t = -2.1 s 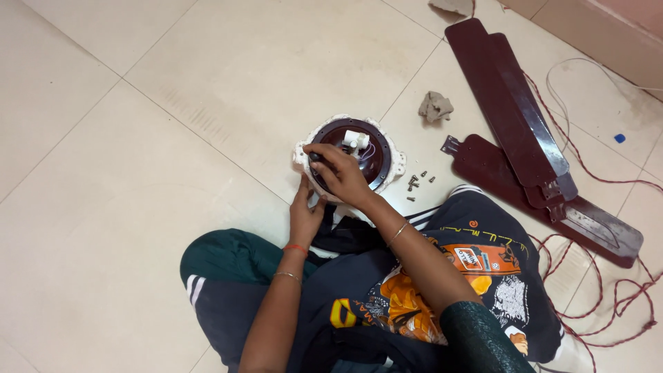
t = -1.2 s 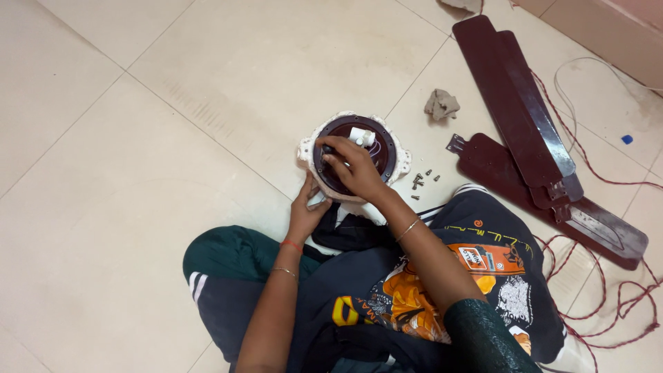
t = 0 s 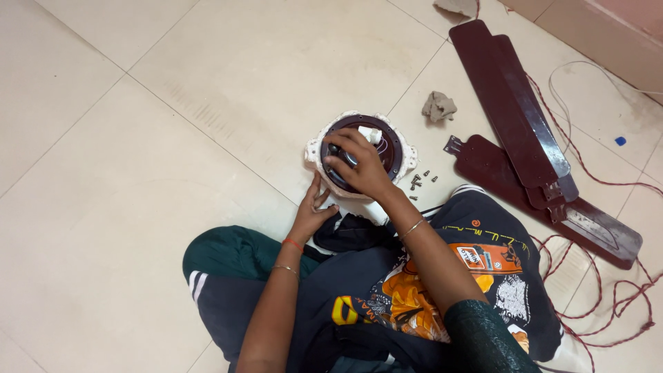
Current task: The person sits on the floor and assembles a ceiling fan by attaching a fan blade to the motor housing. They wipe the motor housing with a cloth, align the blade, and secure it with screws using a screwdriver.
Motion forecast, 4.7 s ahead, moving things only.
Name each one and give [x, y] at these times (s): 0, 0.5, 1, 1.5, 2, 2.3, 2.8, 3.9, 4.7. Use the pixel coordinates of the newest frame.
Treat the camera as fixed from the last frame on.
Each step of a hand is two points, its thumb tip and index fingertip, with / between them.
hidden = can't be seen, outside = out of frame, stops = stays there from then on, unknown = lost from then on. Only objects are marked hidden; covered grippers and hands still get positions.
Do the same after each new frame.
right hand: [329, 159]/[328, 140] [318, 164]/[322, 148] [336, 153]/[328, 139] [328, 158]/[326, 139] [328, 156]/[327, 143] [335, 152]/[331, 133] [337, 148]/[333, 129] [330, 156]/[329, 140] [337, 151]/[335, 135]

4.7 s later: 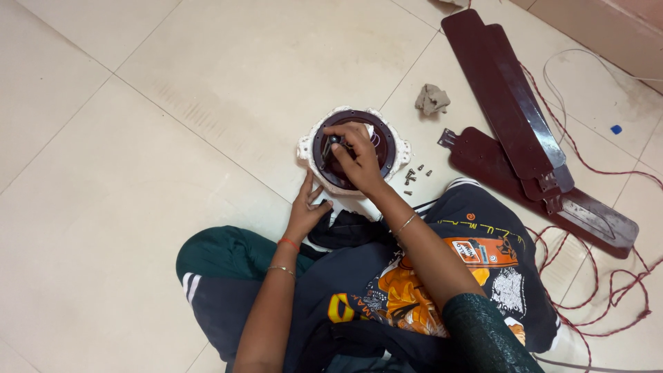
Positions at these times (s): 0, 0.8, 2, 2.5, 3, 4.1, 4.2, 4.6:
right hand: [330, 148]/[328, 132] [335, 145]/[328, 130] [317, 173]/[328, 173] [324, 173]/[320, 168] stops

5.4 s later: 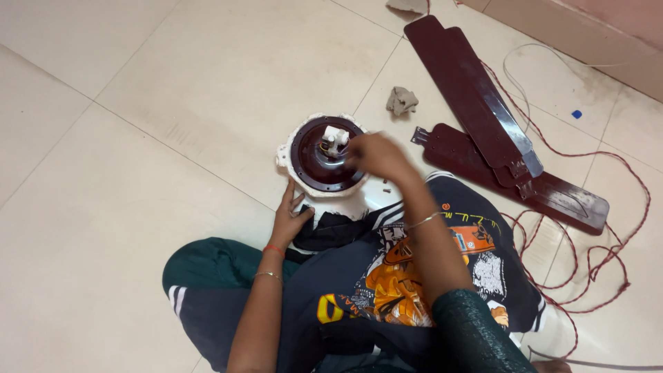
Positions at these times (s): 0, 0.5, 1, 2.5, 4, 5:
black-handled screwdriver: hidden hidden hidden [387, 162] [372, 200] [372, 200]
crumpled grey cloth: [402, 102] [402, 102] [402, 102] [402, 102] [408, 101] [338, 167]
left hand: [313, 212]/[291, 178] [315, 212]/[293, 178] [315, 212]/[293, 178] [306, 205]/[278, 173] stops
right hand: [351, 166]/[353, 160] [414, 183]/[418, 174] [403, 175]/[410, 168] [385, 177]/[378, 167] [398, 133]/[399, 112] [337, 199]/[330, 173]

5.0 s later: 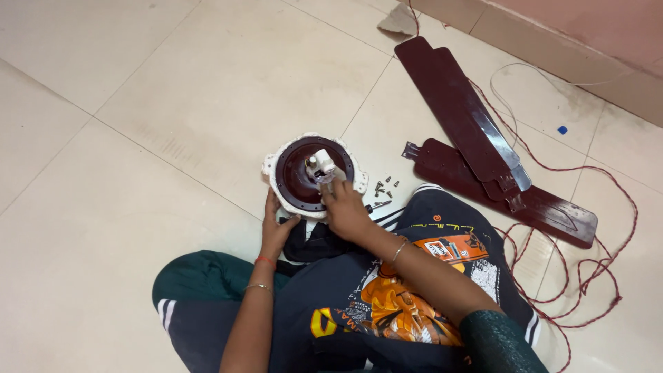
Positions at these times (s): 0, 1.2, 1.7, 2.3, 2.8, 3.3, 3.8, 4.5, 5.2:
crumpled grey cloth: [331, 178] [304, 189] [329, 177] [340, 158] [342, 176] [346, 172] [351, 168] [306, 187] [344, 152]
right hand: [331, 211]/[324, 185] [313, 215]/[299, 200] [336, 192]/[324, 177] [350, 178]/[333, 157] [340, 194]/[337, 171] [318, 220]/[313, 214] [355, 179]/[350, 170] [308, 213]/[297, 191] [354, 171]/[342, 145]

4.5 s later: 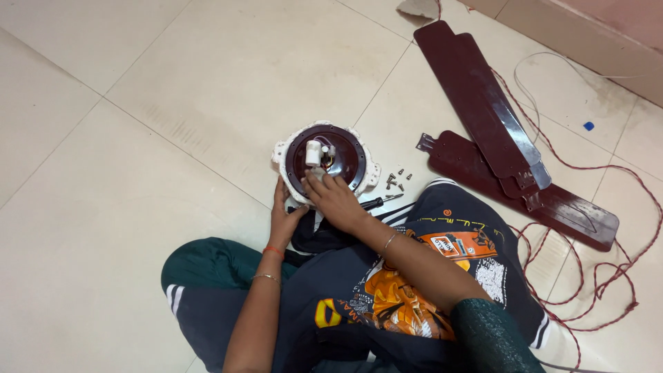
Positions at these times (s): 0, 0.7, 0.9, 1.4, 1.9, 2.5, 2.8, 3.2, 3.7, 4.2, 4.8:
crumpled grey cloth: [314, 176] [354, 141] [350, 144] [350, 144] [305, 200] [283, 187] [297, 186] [296, 178] [324, 138] [299, 172] [304, 140]
left hand: [307, 208]/[281, 175] [308, 206]/[282, 175] [308, 207]/[282, 175] [309, 207]/[282, 175] [304, 207]/[282, 174] [288, 190]/[275, 187] [300, 193]/[278, 184] [304, 202]/[301, 179] [309, 167]/[323, 140] [302, 196]/[299, 171] [303, 142]/[300, 137]
right hand: [315, 203]/[305, 180] [364, 161]/[352, 133] [364, 160]/[346, 137] [364, 165]/[349, 139] [321, 215]/[309, 193] [334, 173]/[345, 138] [332, 174]/[344, 143] [331, 174]/[341, 144] [330, 183]/[340, 151] [330, 183]/[342, 148] [325, 194]/[337, 150]

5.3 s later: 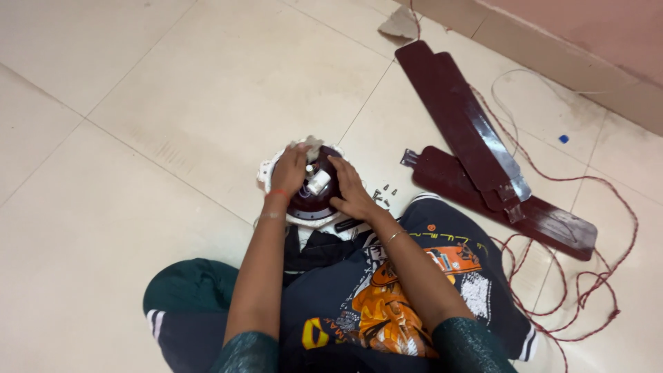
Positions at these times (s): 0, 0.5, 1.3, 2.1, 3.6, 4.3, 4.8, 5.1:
crumpled grey cloth: [310, 148] [291, 203] [342, 157] [306, 147] [347, 161] [281, 169] [286, 158] [292, 149]
left hand: [302, 144]/[311, 145] [290, 218]/[290, 205] [304, 216]/[288, 186] [319, 220]/[298, 190] stops
right hand: [331, 202]/[330, 157] [335, 195]/[326, 154] [351, 169]/[350, 139] [314, 153]/[310, 153] [349, 163]/[347, 160] [280, 168]/[286, 168] [291, 161]/[290, 158] [292, 160]/[298, 152]

